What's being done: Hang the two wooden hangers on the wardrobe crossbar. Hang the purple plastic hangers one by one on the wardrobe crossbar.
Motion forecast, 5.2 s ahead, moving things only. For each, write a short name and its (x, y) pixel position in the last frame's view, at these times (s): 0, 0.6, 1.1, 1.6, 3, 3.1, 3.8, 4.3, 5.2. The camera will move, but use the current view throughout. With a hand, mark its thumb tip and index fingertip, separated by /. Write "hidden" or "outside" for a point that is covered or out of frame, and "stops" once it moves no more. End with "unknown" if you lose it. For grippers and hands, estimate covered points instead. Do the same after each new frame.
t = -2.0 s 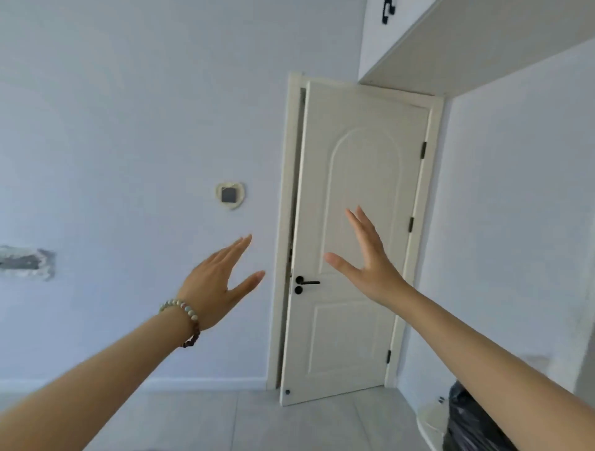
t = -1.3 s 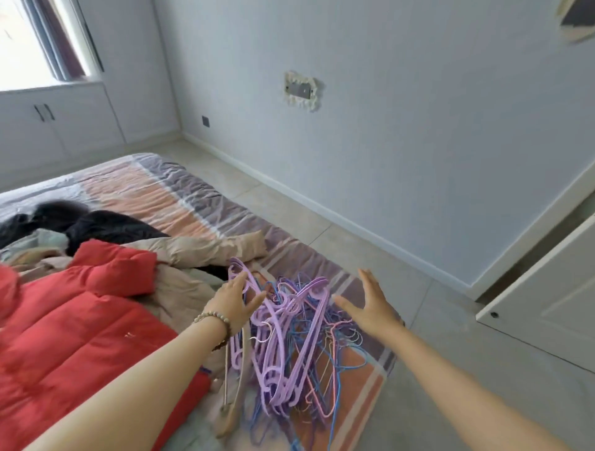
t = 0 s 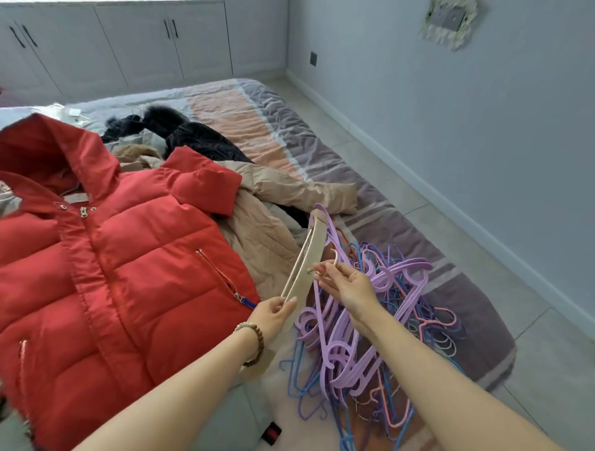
left hand: (295, 298)/(296, 307) outside/(523, 41) unknown
right hand: (327, 267)/(317, 266) outside/(567, 14) unknown

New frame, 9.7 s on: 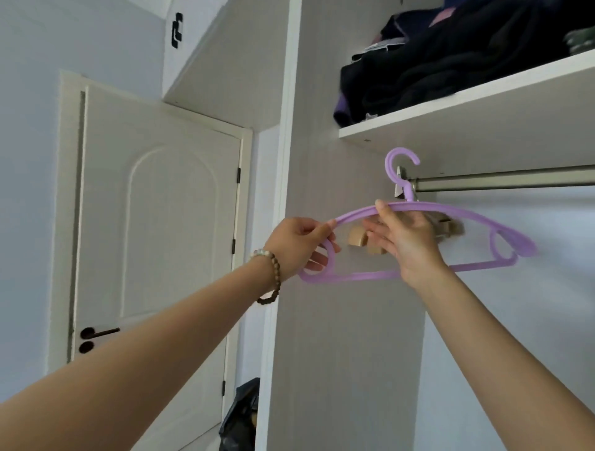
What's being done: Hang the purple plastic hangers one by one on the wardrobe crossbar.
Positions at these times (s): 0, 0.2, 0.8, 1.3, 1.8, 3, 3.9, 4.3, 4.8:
purple plastic hanger: (411, 207) (446, 201) (443, 205) (437, 212) (424, 208) stops
left hand: (333, 220)/(335, 243) (388, 216)/(388, 226) (407, 222)/(418, 208) (400, 233)/(399, 217) (370, 218)/(367, 202) unknown
right hand: (376, 202)/(393, 188) (410, 196)/(435, 186) (422, 201)/(426, 203) (410, 210)/(415, 212) (394, 199)/(421, 181) unknown

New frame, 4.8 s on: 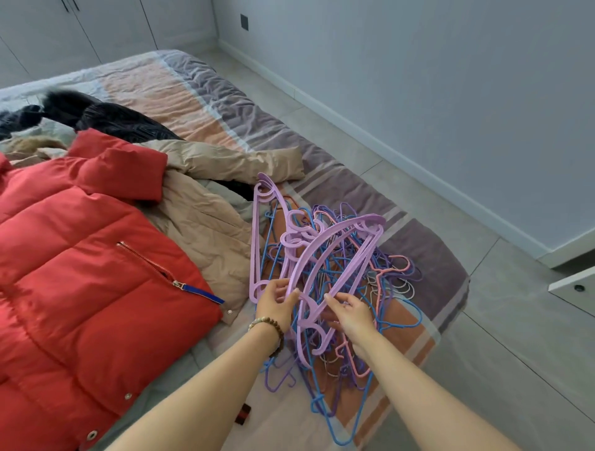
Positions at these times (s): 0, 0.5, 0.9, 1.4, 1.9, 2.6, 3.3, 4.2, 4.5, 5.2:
purple plastic hanger: (316, 244) (333, 205) hidden hidden hidden hidden hidden hidden hidden hidden
left hand: (296, 288)/(292, 283) (280, 259)/(285, 261) outside unknown
right hand: (324, 296)/(325, 298) (325, 280)/(330, 282) outside unknown

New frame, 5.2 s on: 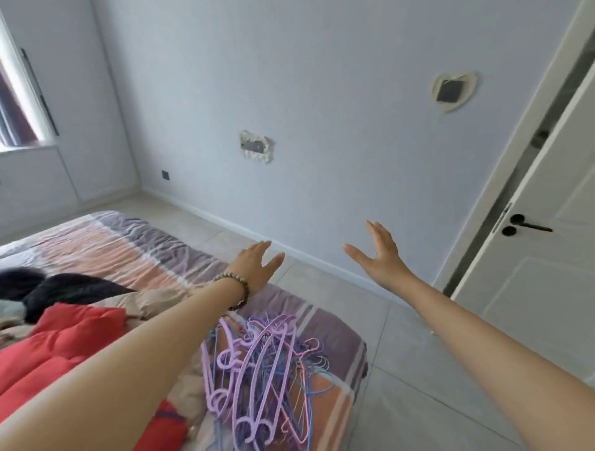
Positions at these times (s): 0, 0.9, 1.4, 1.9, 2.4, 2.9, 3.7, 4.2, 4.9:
purple plastic hanger: (251, 352) (251, 352) (249, 353) (259, 267) (447, 110) hidden hidden hidden hidden
left hand: (282, 254)/(269, 240) (252, 398)/(236, 399) (238, 401)/(235, 403) (241, 311)/(248, 314) (365, 164)/(372, 173) unknown
right hand: (345, 244)/(366, 220) (270, 387)/(277, 384) (261, 392)/(259, 389) (272, 314)/(270, 309) (427, 165)/(437, 168) unknown

